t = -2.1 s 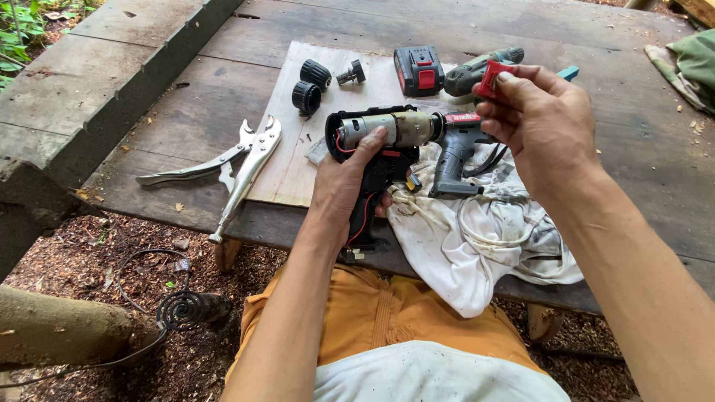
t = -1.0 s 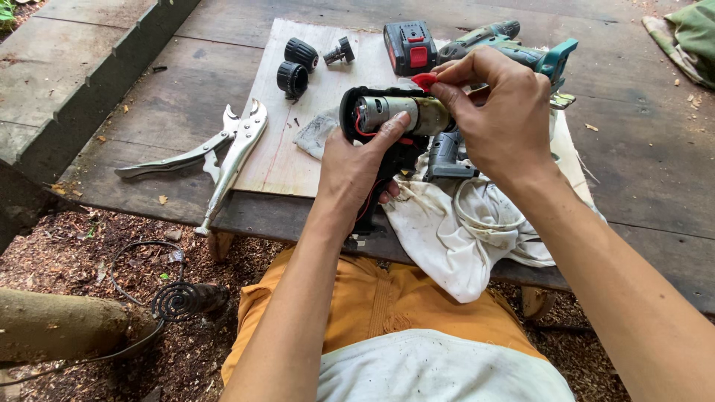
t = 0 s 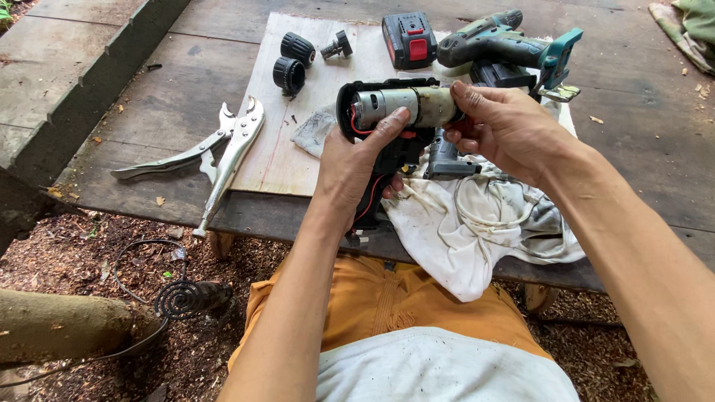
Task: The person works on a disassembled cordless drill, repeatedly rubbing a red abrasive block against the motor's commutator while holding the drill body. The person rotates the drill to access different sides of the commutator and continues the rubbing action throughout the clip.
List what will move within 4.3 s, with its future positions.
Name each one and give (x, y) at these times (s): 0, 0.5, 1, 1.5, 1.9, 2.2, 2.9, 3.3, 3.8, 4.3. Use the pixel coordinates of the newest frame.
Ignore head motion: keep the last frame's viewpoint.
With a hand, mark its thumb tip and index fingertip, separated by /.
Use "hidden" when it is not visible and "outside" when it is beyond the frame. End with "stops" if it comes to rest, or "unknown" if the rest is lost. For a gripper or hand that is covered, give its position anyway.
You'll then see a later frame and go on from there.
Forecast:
small red plastic piece: (490, 76) (483, 97) (477, 114) (472, 44) (440, 59) (436, 73) (477, 113) (475, 119) hidden hidden
left hand: (406, 111)/(405, 119) (399, 109)/(404, 120) (381, 103)/(405, 119) (388, 106)/(397, 120) (407, 112)/(408, 123) (409, 109)/(408, 124) (392, 100)/(400, 122) (407, 106)/(411, 126) (405, 97)/(413, 111) (401, 96)/(411, 116)
right hand: (460, 82)/(435, 108) (460, 86)/(438, 108) (482, 90)/(465, 88) (480, 54)/(471, 46) (452, 60)/(443, 50) (445, 69)/(434, 63) (488, 73)/(457, 95) (473, 73)/(447, 110) (460, 85)/(450, 105) (465, 73)/(457, 114)

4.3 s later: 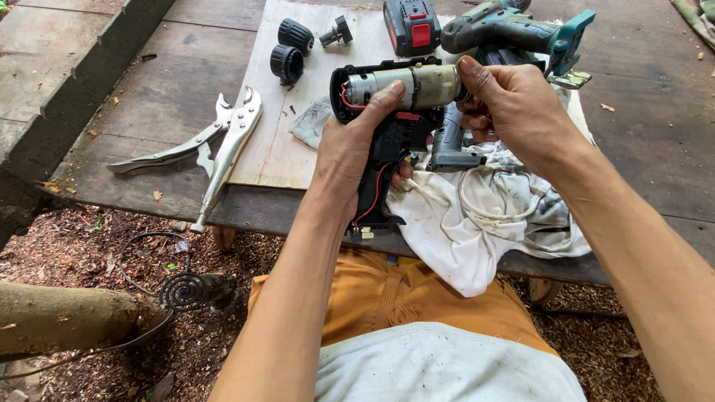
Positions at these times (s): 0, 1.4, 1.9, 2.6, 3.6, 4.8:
opened black drill with exposed motor: (393, 109) (403, 121) (404, 120) (404, 120) (409, 119) (409, 114)
left hand: (398, 88)/(410, 108) (413, 97)/(414, 123) (412, 96)/(413, 122) (413, 96)/(416, 125) (420, 98)/(422, 125) (431, 109)/(425, 103)
right hand: (467, 61)/(458, 105) (446, 74)/(427, 54) (455, 67)/(439, 48) (446, 79)/(435, 63) (463, 91)/(445, 76) (436, 78)/(452, 80)

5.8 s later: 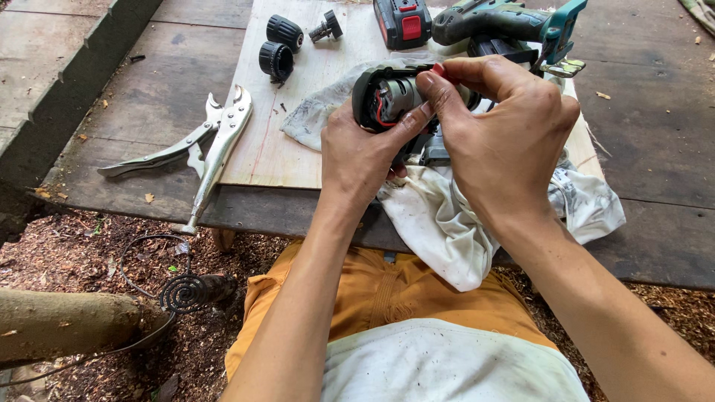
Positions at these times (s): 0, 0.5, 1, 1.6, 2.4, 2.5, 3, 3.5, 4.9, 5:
opened black drill with exposed motor: (407, 108) (407, 105) (402, 110) (418, 120) (424, 137) (423, 138) (422, 132) (426, 133) (417, 124) (419, 123)
small red plastic piece: (437, 69) (427, 68) (419, 66) (432, 72) (440, 94) (443, 96) (443, 90) (448, 94) (436, 80) (436, 80)
left hand: (432, 103)/(415, 89) (430, 107)/(410, 90) (423, 97)/(419, 100) (433, 104)/(430, 118) (434, 121)/(432, 140) (438, 121)/(435, 135) (431, 115)/(429, 135) (440, 116)/(435, 135) (428, 99)/(427, 134) (428, 99)/(429, 127)
right hand: (431, 76)/(442, 66) (429, 54)/(440, 52) (431, 65)/(431, 48) (444, 80)/(429, 67) (453, 99)/(430, 99) (456, 100)/(434, 103) (454, 103)/(423, 89) (464, 77)/(433, 90) (482, 96)/(501, 129) (482, 81)/(490, 120)

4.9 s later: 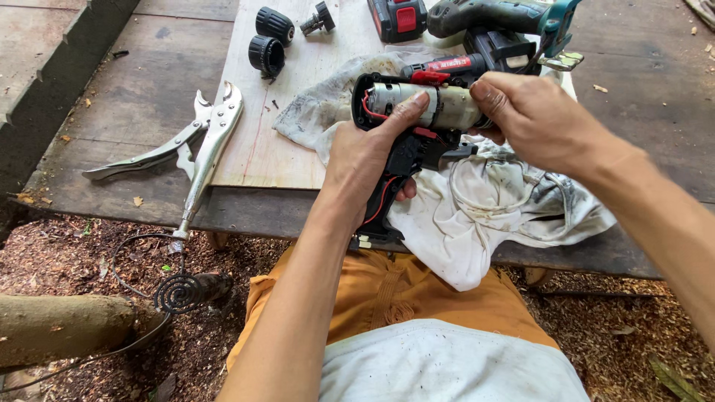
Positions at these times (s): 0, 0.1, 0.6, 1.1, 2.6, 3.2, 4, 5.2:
opened black drill with exposed motor: (411, 123) (413, 123) (411, 120) (405, 120) (415, 132) (413, 128) (408, 129) (392, 104)
small red plastic piece: (430, 77) (431, 78) (428, 72) (421, 74) (432, 88) (457, 60) (467, 54) (439, 65)
left hand: (422, 99)/(422, 134) (422, 99)/(423, 127) (422, 93)/(423, 127) (414, 91)/(419, 124) (427, 108)/(419, 148) (420, 104)/(419, 141) (421, 106)/(418, 144) (415, 85)/(410, 103)
right hand: (477, 93)/(496, 126) (477, 79)/(486, 118) (483, 58)/(484, 114) (467, 69)/(469, 94) (452, 97)/(441, 72) (471, 60)/(463, 50) (472, 51)/(456, 51) (458, 59)/(454, 58)

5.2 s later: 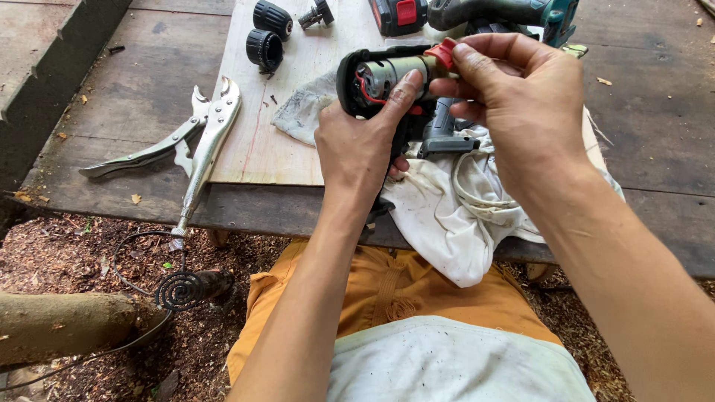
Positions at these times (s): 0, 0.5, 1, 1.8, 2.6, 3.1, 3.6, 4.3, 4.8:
opened black drill with exposed motor: (393, 95) (387, 76) (389, 73) (390, 85) (368, 82) (380, 80) (376, 72) (384, 64) (384, 60)
small red plastic piece: (441, 55) (434, 26) (436, 20) (439, 26) (408, 116) stops
teal cordless drill: (495, 8) (495, 8) (495, 8) (495, 8) (495, 8) outside outside outside outside
left hand: (416, 75)/(411, 94) (422, 68)/(399, 60) (430, 67)/(400, 54) (401, 68)/(399, 93) (370, 54)/(383, 73) (384, 54)/(395, 88) (380, 46)/(392, 72) (392, 46)/(397, 61) (397, 44)/(397, 55)
right hand: (461, 48)/(457, 48) (441, 23)/(445, 12) (446, 22)/(444, 7) (456, 30)/(440, 11) (468, 36)/(480, 14) (505, 35)/(513, 15) (527, 44)/(562, 8) (552, 75)/(609, 12) (569, 83)/(626, 27)

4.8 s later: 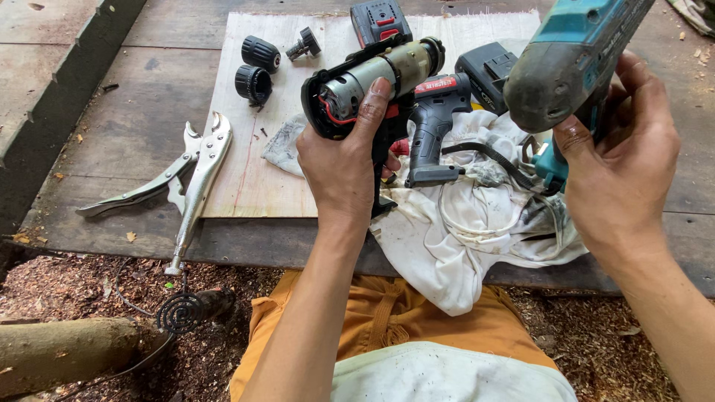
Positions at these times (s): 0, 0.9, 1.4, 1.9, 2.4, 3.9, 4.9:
opened black drill with exposed motor: (371, 98) (354, 97) (358, 98) (359, 97) (359, 98) (367, 105) (368, 101)
small red plastic piece: (400, 146) (400, 146) (386, 148) (436, 65) (410, 48) (394, 63) (402, 52)
teal cordless drill: (587, 73) (489, 100) stops
left hand: (382, 85)/(384, 91) (360, 88)/(365, 92) (364, 88)/(370, 94) (372, 87)/(371, 89) (381, 89)/(377, 96) (400, 102)/(377, 92) (401, 97)/(376, 90)
right hand: (551, 113)/(602, 60) (487, 118)/(516, 56) (395, 161)/(399, 138) (443, 76)/(443, 46) (439, 53)/(421, 47) (393, 70)/(403, 52) (404, 59)/(414, 52)

